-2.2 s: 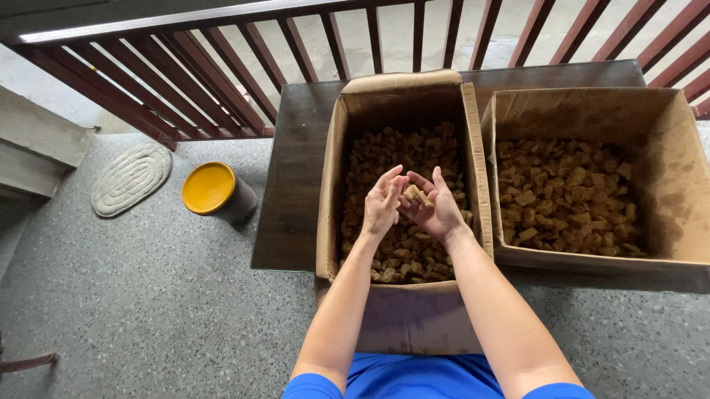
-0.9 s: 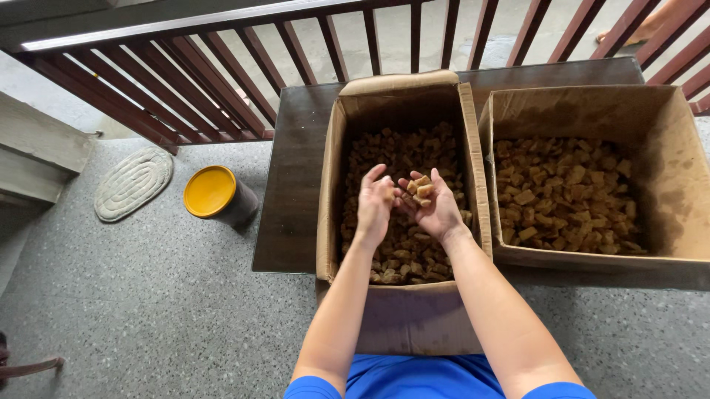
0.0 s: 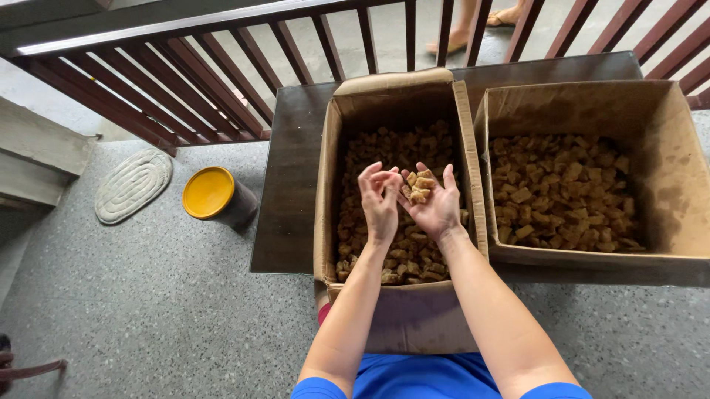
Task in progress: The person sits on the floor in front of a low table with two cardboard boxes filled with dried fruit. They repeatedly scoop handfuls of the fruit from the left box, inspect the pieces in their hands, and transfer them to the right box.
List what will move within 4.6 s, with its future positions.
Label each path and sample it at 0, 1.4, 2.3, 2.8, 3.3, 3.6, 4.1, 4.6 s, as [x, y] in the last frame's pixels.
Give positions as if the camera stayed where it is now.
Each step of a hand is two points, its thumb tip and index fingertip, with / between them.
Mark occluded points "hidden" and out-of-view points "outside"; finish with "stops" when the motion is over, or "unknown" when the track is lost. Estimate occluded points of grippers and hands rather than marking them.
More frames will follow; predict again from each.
handful of dried fruit pieces: hidden hidden [375, 206] [401, 186] [375, 188] [383, 186] [365, 195] [368, 192]
left hand: [397, 178]/[382, 163] [413, 259]/[423, 242] [367, 192]/[380, 183] [415, 183]/[411, 173] [368, 175]/[373, 175] [391, 178]/[395, 173] [353, 182]/[361, 170] [400, 182]/[399, 167]
right hand: [452, 167]/[417, 164] [440, 170]/[428, 169] [444, 168]/[432, 165] [439, 165]/[409, 166] [446, 168]/[410, 165] [440, 166]/[404, 169] [453, 165]/[422, 164] [440, 170]/[413, 168]

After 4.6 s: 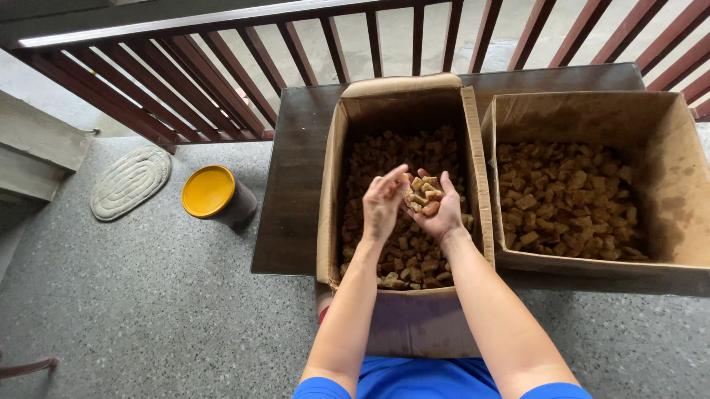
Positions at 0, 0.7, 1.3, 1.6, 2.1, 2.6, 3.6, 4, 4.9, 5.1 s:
handful of dried fruit pieces: [424, 196] [425, 193] [424, 191] [429, 193] [433, 195] [425, 188] [433, 187] [541, 184] hidden hidden
left hand: [407, 184]/[407, 169] [372, 176]/[378, 168] [372, 176]/[374, 163] [370, 187]/[376, 182] [437, 185]/[438, 181] [388, 171]/[390, 169] [413, 176]/[410, 163] [521, 170]/[524, 164] [379, 166]/[380, 163] [377, 196]/[368, 187]
right hand: [447, 173]/[420, 171] [441, 174]/[421, 171] [443, 175]/[421, 171] [449, 177]/[429, 173] [447, 174]/[424, 168] [447, 174]/[427, 166] [451, 171]/[425, 166] [569, 169]/[549, 162] [517, 168]/[519, 168] [434, 185]/[435, 179]

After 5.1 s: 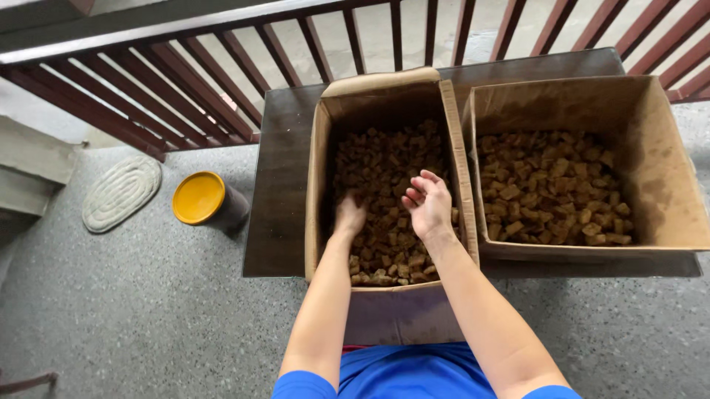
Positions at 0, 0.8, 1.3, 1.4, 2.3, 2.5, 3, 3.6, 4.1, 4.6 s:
handful of dried fruit pieces: hidden hidden [362, 225] [365, 201] [390, 202] [389, 204] [371, 191] [395, 196] [371, 195] [373, 198]
left hand: [368, 192]/[359, 183] [422, 227]/[417, 203] [368, 206]/[369, 200] [359, 181]/[367, 180] [384, 188]/[402, 171] [385, 190]/[399, 170] [361, 181]/[369, 165] [395, 181]/[396, 173] [352, 172]/[374, 173] [357, 171]/[372, 185]
right hand: [422, 178]/[423, 172] [442, 176]/[441, 175] [431, 175]/[430, 174] [424, 176]/[416, 178] [414, 171]/[396, 177] [419, 169]/[399, 176] [417, 179]/[417, 176] [430, 169]/[398, 176] [435, 173]/[418, 170] [442, 171]/[417, 172]

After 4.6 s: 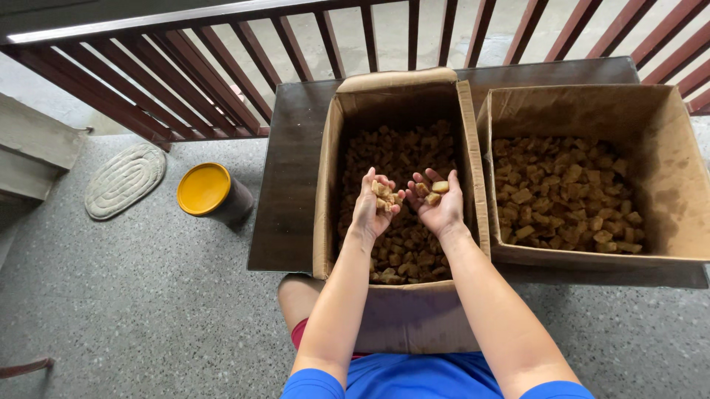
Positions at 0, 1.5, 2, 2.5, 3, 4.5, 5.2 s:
handful of dried fruit pieces: [384, 196] [428, 189] [430, 190] [430, 190] [428, 189] [420, 192] [417, 198]
left hand: [369, 168]/[384, 183] [363, 171]/[387, 173] [386, 171]/[389, 165] [416, 186]/[416, 166] [378, 177]/[381, 169] [366, 170]/[377, 165] [408, 182]/[397, 166]
right hand: [455, 171]/[429, 172] [455, 169]/[430, 165] [461, 167]/[429, 166] [469, 166]/[430, 161] [458, 166]/[431, 164] [442, 166]/[417, 167] [431, 169]/[403, 175]

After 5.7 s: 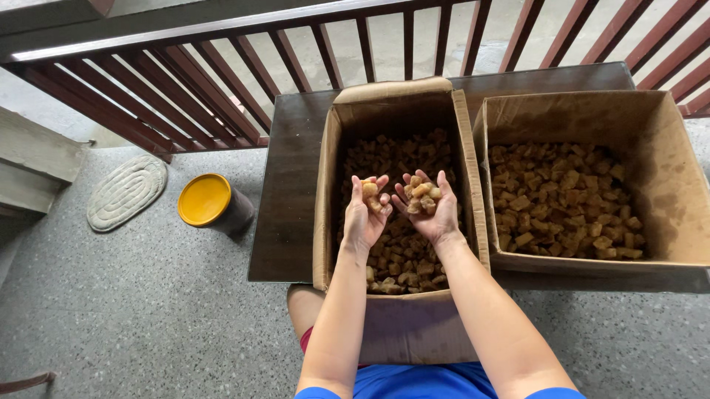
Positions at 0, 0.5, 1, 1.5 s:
left hand: [352, 177]/[375, 180] [392, 184]/[385, 173] [365, 180]/[376, 175] [410, 194]/[405, 174]

